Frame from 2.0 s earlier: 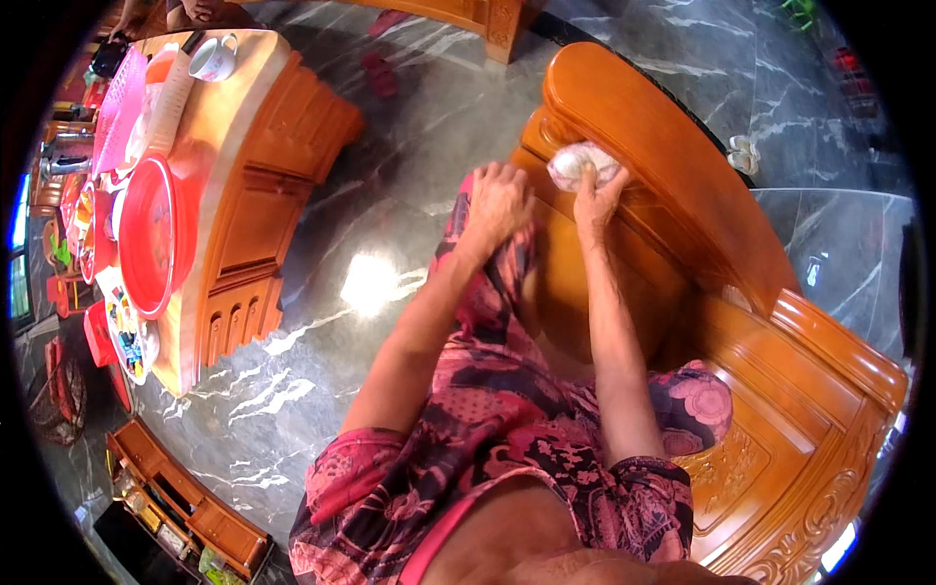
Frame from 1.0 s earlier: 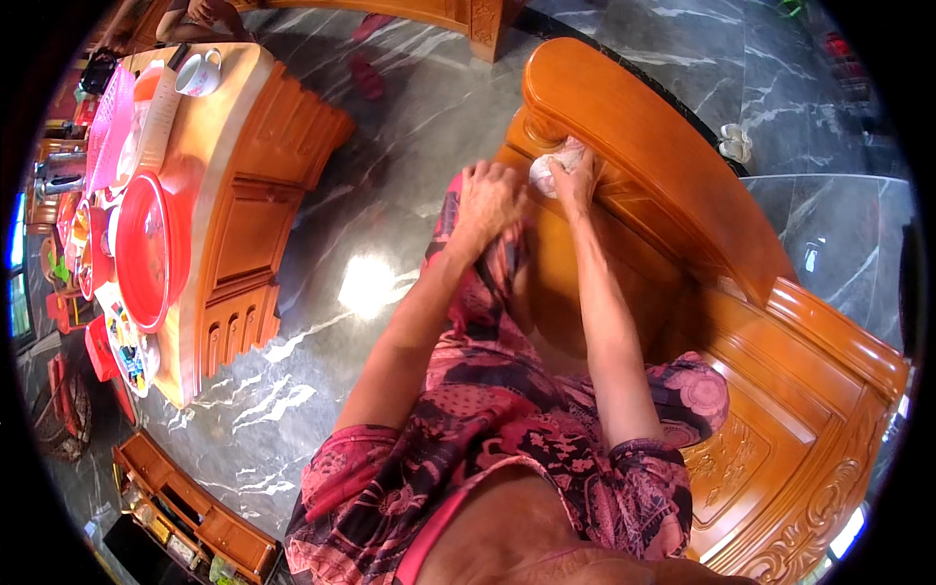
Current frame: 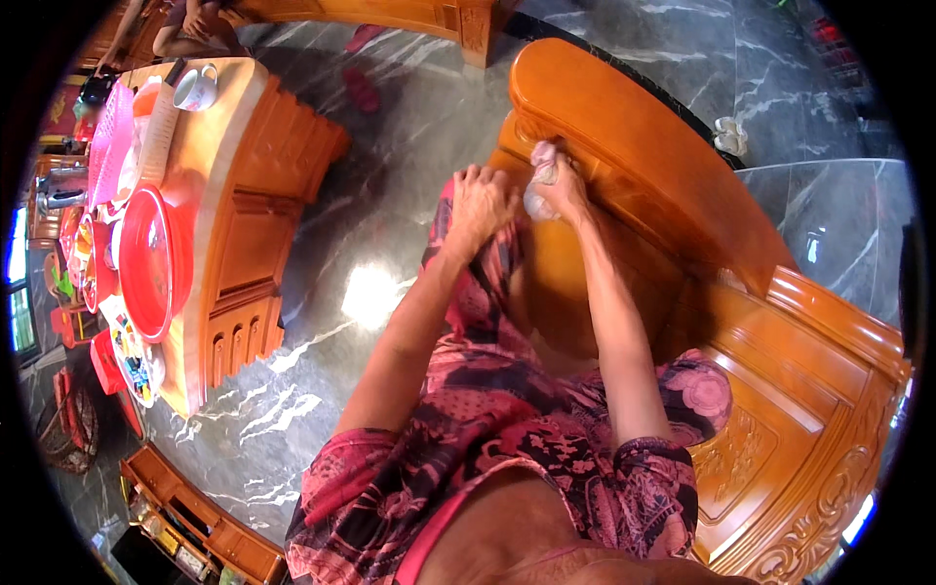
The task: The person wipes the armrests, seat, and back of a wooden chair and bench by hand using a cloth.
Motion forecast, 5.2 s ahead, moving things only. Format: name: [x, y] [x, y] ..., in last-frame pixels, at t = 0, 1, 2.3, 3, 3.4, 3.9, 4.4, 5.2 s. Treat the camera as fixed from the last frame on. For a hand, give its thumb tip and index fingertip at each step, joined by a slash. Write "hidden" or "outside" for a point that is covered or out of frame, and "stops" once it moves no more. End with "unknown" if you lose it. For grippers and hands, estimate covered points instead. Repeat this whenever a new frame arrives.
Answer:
white and pink cloth: [544, 183] [608, 123] [706, 166] [539, 66] [532, 102] [593, 148] [560, 120] [514, 64]
left hand: [515, 191]/[503, 183] [517, 194]/[506, 184] [517, 200]/[507, 183] [521, 195]/[506, 182] [510, 195]/[498, 183] [508, 199]/[500, 184] [516, 198]/[504, 186] [495, 196]/[489, 185]
right hand: [535, 183]/[549, 153] [598, 107]/[626, 79] [700, 147]/[709, 131] [506, 55]/[509, 33] [508, 115]/[494, 94] [604, 167]/[588, 122] [538, 111]/[537, 82] [489, 36]/[504, 30]

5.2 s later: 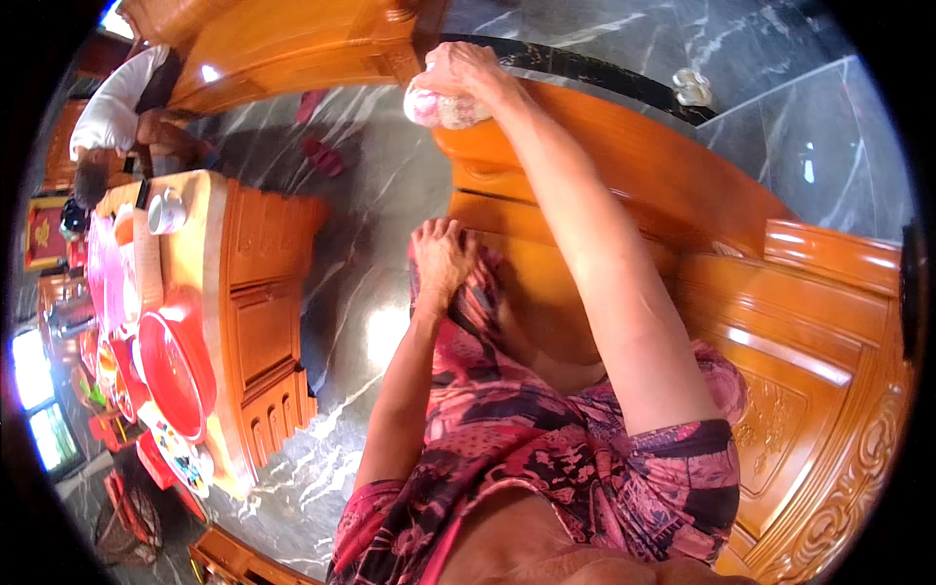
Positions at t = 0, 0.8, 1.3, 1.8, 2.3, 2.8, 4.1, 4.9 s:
white and pink cloth: [445, 101] [617, 119] [711, 170] [629, 134] [634, 131] [743, 182] [738, 205] [747, 214]
left hand: [465, 237]/[456, 228] [511, 168]/[511, 156] [559, 95]/[537, 73] [556, 96]/[533, 74] [543, 91]/[526, 70] stops
right hand: [411, 82]/[426, 69] [606, 95]/[609, 94] [711, 145]/[714, 136] [600, 118]/[613, 94] [621, 110]/[627, 102] [731, 150]/[732, 163] [722, 216]/[749, 188] [740, 203]/[763, 194]

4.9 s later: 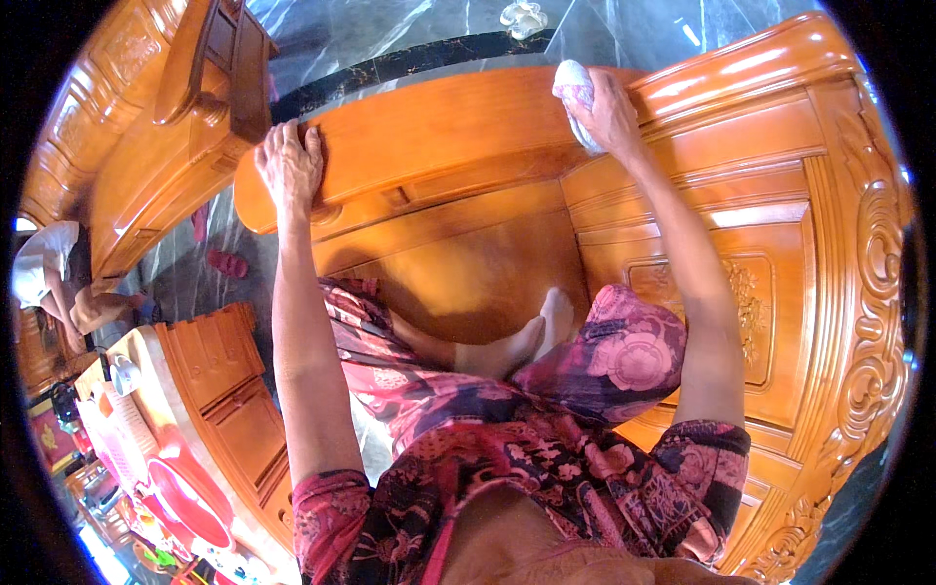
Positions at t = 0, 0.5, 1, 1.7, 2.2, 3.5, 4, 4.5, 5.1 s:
white and pink cloth: [581, 102] [566, 74] [567, 101] [476, 119] [578, 92] [295, 155] [410, 130] [580, 93] [424, 96]
left hand: [310, 130]/[292, 122] [310, 129]/[293, 121] [315, 125]/[296, 116] [312, 127]/[294, 119] [275, 139]/[254, 131] [248, 159]/[245, 177] [242, 163]/[242, 181] stops
right hand: [566, 97]/[586, 71] [552, 85]/[564, 47] [549, 113]/[562, 78] [477, 149]/[471, 100] [560, 80]/[575, 50] [287, 173]/[272, 142] [407, 160]/[381, 115] [560, 85]/[563, 50] [402, 108]/[403, 68]

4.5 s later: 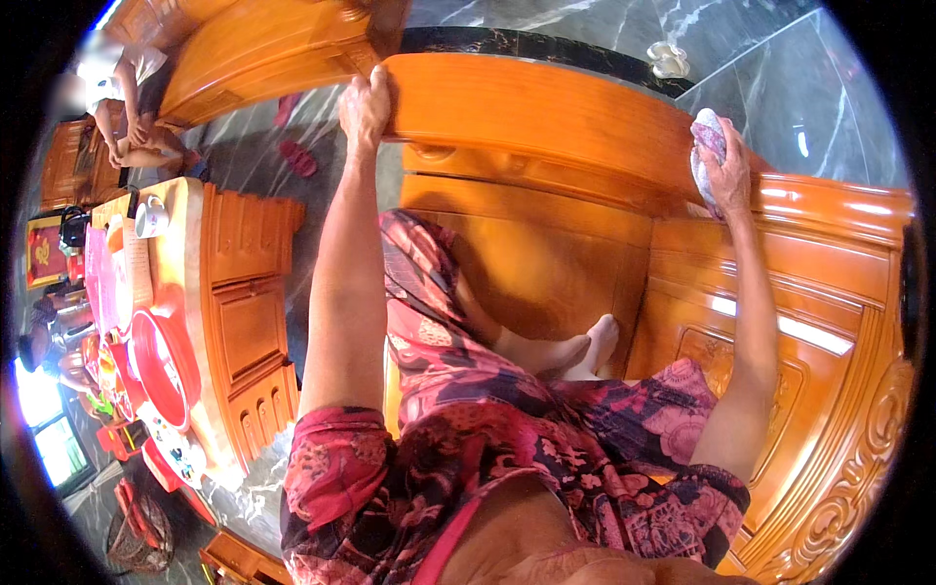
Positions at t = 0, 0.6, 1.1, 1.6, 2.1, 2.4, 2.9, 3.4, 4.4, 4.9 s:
white and pink cloth: [711, 158] [582, 90] [441, 95] [468, 98] [470, 95] [446, 88] [395, 68] [404, 90] [429, 90] [446, 83]
left hand: [379, 65]/[366, 84] [376, 67]/[369, 85] [379, 66]/[373, 83] [403, 60]/[371, 56] [531, 99]/[496, 55] [487, 90]/[467, 58] [427, 61]/[408, 34] [438, 91]/[415, 54] [463, 72]/[444, 50] [475, 68]/[464, 41]
right hand: [701, 143]/[717, 116] [562, 91]/[581, 57] [440, 101]/[455, 47] [599, 103]/[617, 71] stops

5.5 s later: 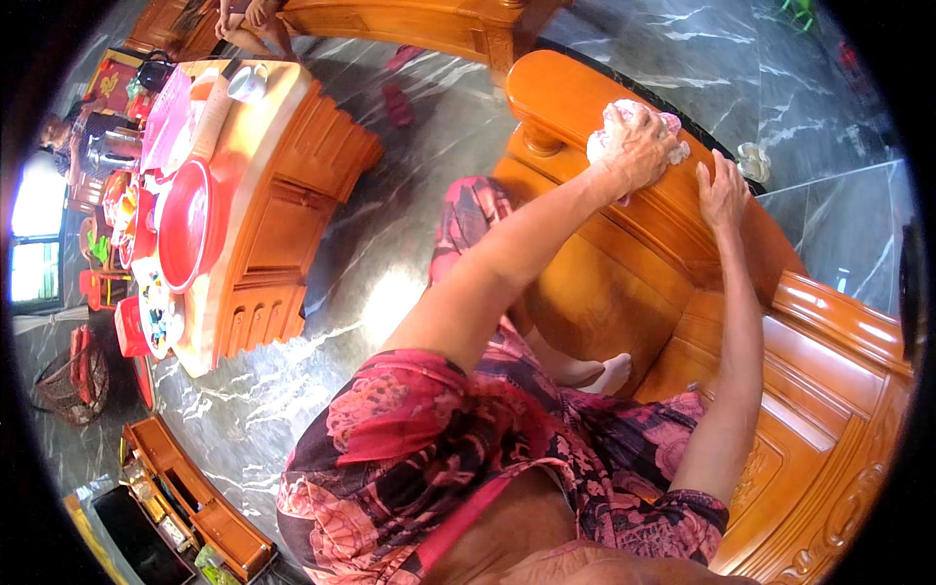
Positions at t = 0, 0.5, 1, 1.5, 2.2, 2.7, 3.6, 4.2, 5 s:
white and pink cloth: [633, 142] [560, 101] [540, 82] [533, 88] [540, 97] [539, 84] [543, 78] [613, 121] [640, 148]
left hand: [660, 161]/[670, 133] [586, 114]/[587, 86] [556, 88]/[557, 60] [554, 96]/[546, 67] [561, 104]/[553, 76] [563, 86]/[564, 55] [571, 81]/[568, 51] [649, 133]/[650, 101] [561, 65]/[541, 52]

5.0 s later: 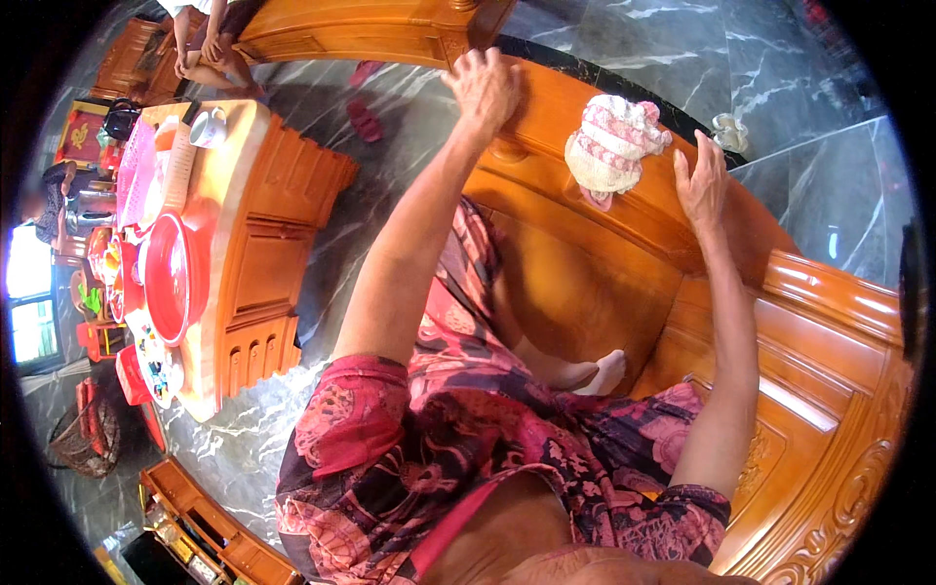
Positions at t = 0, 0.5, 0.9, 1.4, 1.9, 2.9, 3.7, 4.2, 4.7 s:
white and pink cloth: [613, 145] [611, 146] [562, 119] [537, 95] [647, 161] [614, 137] [572, 100] [696, 168] [681, 194]
left hand: [522, 69]/[500, 58] [506, 67]/[483, 71] [492, 64]/[479, 66] [492, 60]/[483, 69] [490, 60]/[479, 68] [492, 61]/[480, 68] [494, 67]/[479, 71] stops
right hand: [678, 151]/[697, 129] [595, 158]/[631, 105] [534, 135]/[563, 69] [528, 98]/[542, 57] [643, 164]/[655, 122] [593, 144]/[604, 101] [551, 92]/[569, 58] [686, 157]/[701, 133] [668, 217]/[686, 174]

